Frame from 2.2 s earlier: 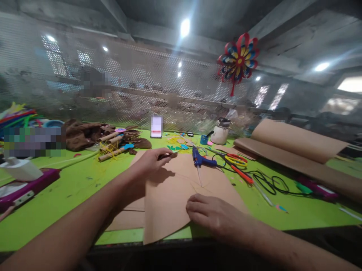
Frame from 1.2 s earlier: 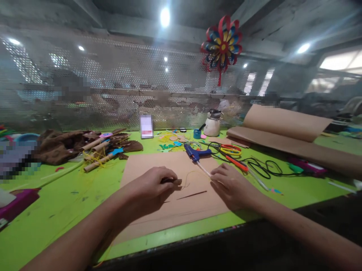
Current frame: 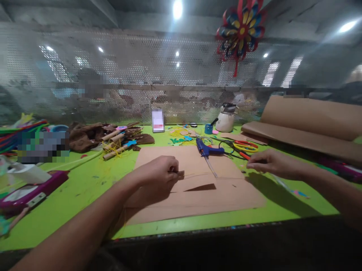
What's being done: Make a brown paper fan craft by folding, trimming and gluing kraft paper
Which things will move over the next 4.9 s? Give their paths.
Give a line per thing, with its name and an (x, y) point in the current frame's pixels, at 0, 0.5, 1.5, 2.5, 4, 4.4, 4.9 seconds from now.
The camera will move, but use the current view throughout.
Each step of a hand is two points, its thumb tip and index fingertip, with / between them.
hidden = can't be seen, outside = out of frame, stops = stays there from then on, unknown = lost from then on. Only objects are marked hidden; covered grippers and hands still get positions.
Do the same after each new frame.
blue hot glue gun: (205, 149) (205, 149) (205, 149) (233, 127) (200, 168) stops
folded brown paper fan: (180, 175) (174, 177) (175, 183) stops
small kraft paper sheet: (197, 180) (182, 186) (186, 190) (192, 190) stops
thin yellow string: (201, 175) (182, 178) (186, 183) (197, 183) (186, 185) stops
left hand: (180, 176)/(175, 177) (176, 178)/(170, 179) (173, 182)/(172, 190) (177, 183)/(177, 187) (174, 184)/(176, 184) (175, 185)/(176, 184) (175, 183)/(179, 174)
right hand: (245, 165)/(247, 170) (189, 193)/(192, 196) (193, 197)/(197, 204) (228, 134)/(227, 128) (201, 174)/(210, 178) stops

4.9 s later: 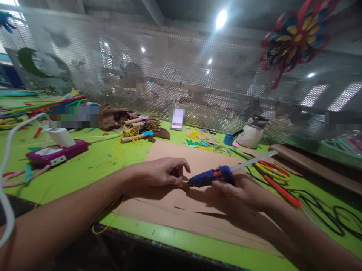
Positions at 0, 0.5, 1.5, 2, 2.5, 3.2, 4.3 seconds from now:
blue hot glue gun: (213, 177) (213, 175) (215, 174) (213, 175) (217, 169) stops
left hand: (184, 184)/(190, 177) (185, 184)/(193, 172) (185, 184)/(192, 172) (184, 183)/(192, 172) (184, 183)/(188, 174) (180, 184)/(178, 185) (177, 184)/(178, 186)
right hand: (213, 183)/(223, 193) (214, 181)/(221, 192) (215, 179)/(222, 190) (215, 178)/(221, 189) (220, 172)/(225, 185) (215, 175)/(221, 190) (217, 175)/(224, 187)

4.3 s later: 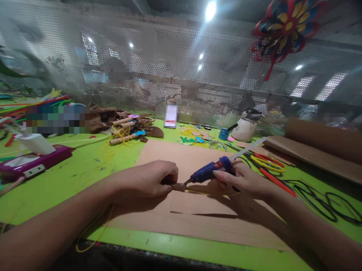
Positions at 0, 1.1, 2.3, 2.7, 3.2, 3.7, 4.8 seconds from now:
blue hot glue gun: (211, 170) (211, 172) (217, 165) (211, 169) (211, 170) (217, 175) (214, 176)
thin yellow string: (196, 193) (196, 194) (196, 191) (197, 193) (100, 230) (131, 214) (119, 219)
left hand: (172, 187)/(172, 189) (172, 185)/(171, 188) (175, 182)/(171, 186) (176, 184)/(174, 184) (175, 181)/(177, 181) (179, 182)/(182, 180) (175, 182)/(180, 179)
right hand: (213, 174)/(221, 185) (214, 175)/(222, 186) (219, 167)/(223, 182) (213, 169)/(216, 183) (214, 174)/(216, 182) (222, 177)/(222, 181) (215, 178)/(221, 189)

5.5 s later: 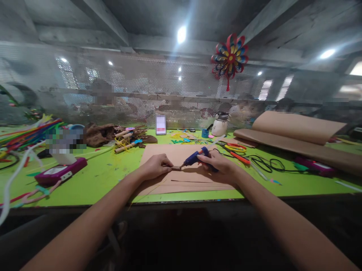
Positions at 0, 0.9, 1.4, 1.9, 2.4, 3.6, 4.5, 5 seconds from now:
blue hot glue gun: (196, 157) (196, 157) (196, 156) (198, 157) (197, 157) (196, 157) (202, 169) (203, 169)
folded brown paper fan: (175, 168) (174, 169) (175, 169) (172, 174) (174, 176) (178, 182) stops
thin yellow string: (141, 197) (134, 200) (133, 200) (135, 204) (192, 174) (125, 191) (121, 200) (120, 200)
left hand: (172, 168)/(174, 168) (174, 168)/(171, 169) (172, 170)/(169, 172) (173, 174)/(167, 176) (175, 177)/(174, 179) (176, 183)/(175, 187) (176, 186)/(177, 188) (178, 185)/(178, 189)
right hand: (198, 157)/(201, 164) (198, 156)/(201, 163) (199, 156)/(203, 163) (200, 157)/(202, 163) (199, 156)/(203, 162) (198, 157)/(201, 162) (205, 171)/(208, 180) (205, 171)/(215, 183)

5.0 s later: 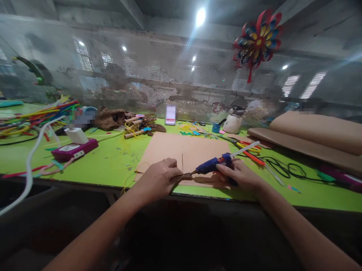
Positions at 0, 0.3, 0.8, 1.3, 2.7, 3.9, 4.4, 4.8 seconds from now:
blue hot glue gun: (214, 164) (210, 164) (211, 164) (218, 163) (214, 139) (216, 142) stops
thin yellow string: (127, 184) (127, 184) (127, 182) (126, 182) (125, 180) (140, 167) stops
right hand: (216, 166)/(224, 180) (213, 166)/(222, 180) (214, 167)/(223, 180) (219, 165)/(226, 179) (211, 141)/(211, 137) (198, 183)/(192, 183) (196, 175)/(193, 174) (196, 170)/(192, 168)

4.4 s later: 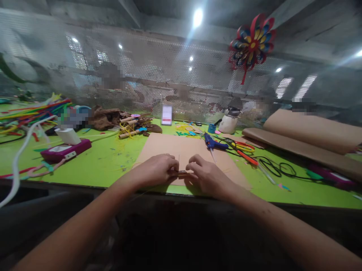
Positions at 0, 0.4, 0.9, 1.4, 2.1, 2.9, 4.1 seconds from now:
small kraft paper sheet: (194, 165) (195, 165) (193, 166) (192, 166) (190, 164) (187, 164) (187, 163)
thin yellow string: (134, 167) (134, 166) (134, 166) (134, 165) (139, 196) (142, 195) (138, 161)
right hand: (190, 175)/(188, 175) (191, 171)/(187, 169) (191, 177)/(185, 169) (186, 175)/(180, 166) (188, 175)/(190, 175) stops

